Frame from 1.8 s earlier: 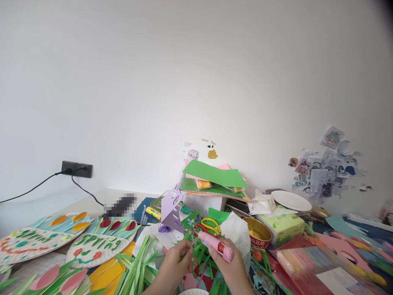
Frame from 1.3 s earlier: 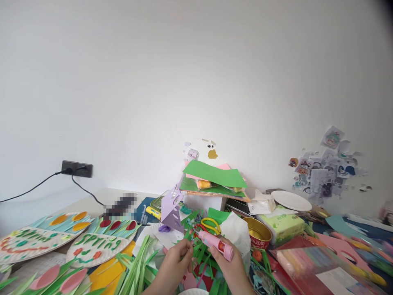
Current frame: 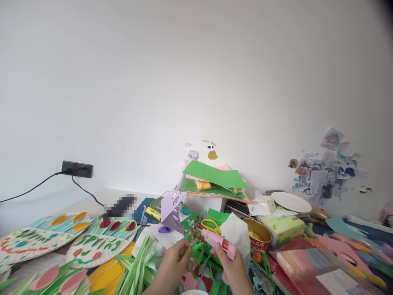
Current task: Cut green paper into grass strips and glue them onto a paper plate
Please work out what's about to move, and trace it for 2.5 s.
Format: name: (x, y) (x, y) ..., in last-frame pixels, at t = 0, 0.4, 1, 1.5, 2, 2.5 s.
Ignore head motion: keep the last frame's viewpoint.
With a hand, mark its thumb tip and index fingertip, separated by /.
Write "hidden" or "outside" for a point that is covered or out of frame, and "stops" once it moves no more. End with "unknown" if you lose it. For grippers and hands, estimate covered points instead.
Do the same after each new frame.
left hand: (192, 247)/(189, 255) (193, 246)/(190, 255) (192, 246)/(190, 255) (191, 236)/(186, 247) stops
right hand: (217, 242)/(213, 248) (214, 246)/(211, 246) (221, 240)/(217, 234) (221, 240)/(222, 232) (226, 238)/(217, 233) (224, 239)/(217, 238)

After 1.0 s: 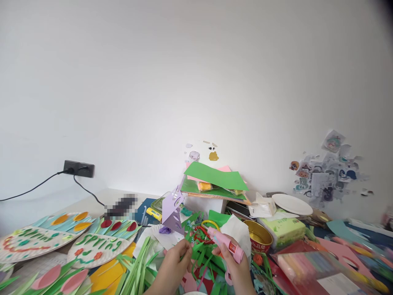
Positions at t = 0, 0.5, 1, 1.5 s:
left hand: (193, 247)/(191, 256) (192, 237)/(187, 248) stops

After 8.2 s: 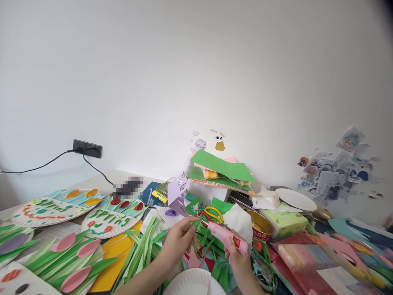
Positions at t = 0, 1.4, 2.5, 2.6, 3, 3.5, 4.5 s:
green paper grass strip: (196, 225) (205, 261) hidden hidden hidden hidden outside
white paper plate with flap: (195, 284) (195, 284) outside outside outside outside (204, 294)
left hand: (200, 223)/(200, 221) (213, 237)/(208, 252) outside/(206, 275) outside/(207, 278) outside/(207, 281) outside/(206, 276) outside/(206, 278)

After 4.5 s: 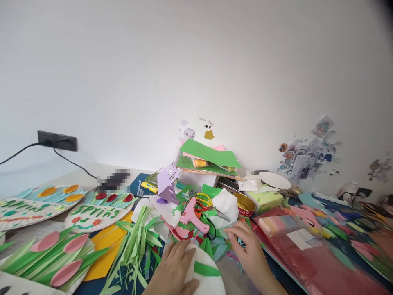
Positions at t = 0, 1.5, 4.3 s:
pink hot glue gun: (192, 216) (191, 215) (217, 204)
left hand: (188, 284)/(198, 253) (166, 211)/(170, 217) (190, 193)/(187, 203)
right hand: (232, 230)/(224, 232) (197, 224)/(196, 212) (210, 206)/(209, 208)

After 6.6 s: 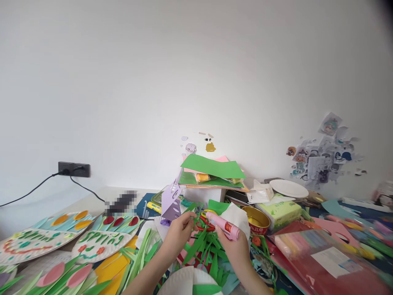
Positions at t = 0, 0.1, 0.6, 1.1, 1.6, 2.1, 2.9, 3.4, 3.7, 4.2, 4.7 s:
pink hot glue gun: (222, 225) (223, 223) (205, 239) (205, 239) (205, 239) (205, 239) (205, 239) (205, 239) (203, 232) (223, 218) (223, 225)
green paper grass strip: (196, 217) (195, 216) (199, 231) (190, 251) (206, 294) (206, 292) outside outside hidden hidden hidden
white paper plate with flap: (191, 284) (191, 284) (191, 284) (191, 284) outside outside outside outside stops
left hand: (195, 220)/(198, 219) (197, 219)/(197, 219) (202, 218)/(198, 224) (197, 251)/(200, 250) (196, 280)/(199, 274) (189, 285)/(197, 279) (191, 288)/(198, 283) (194, 277)/(199, 280) (187, 261)/(195, 267) (189, 246)/(190, 239) (182, 227)/(187, 228)
right hand: (218, 224)/(219, 231) (218, 224)/(222, 233) (210, 233)/(206, 220) (225, 250)/(218, 246) outside outside outside (218, 248)/(210, 235) (210, 243)/(208, 235) (222, 225)/(218, 216) (218, 226)/(216, 228)

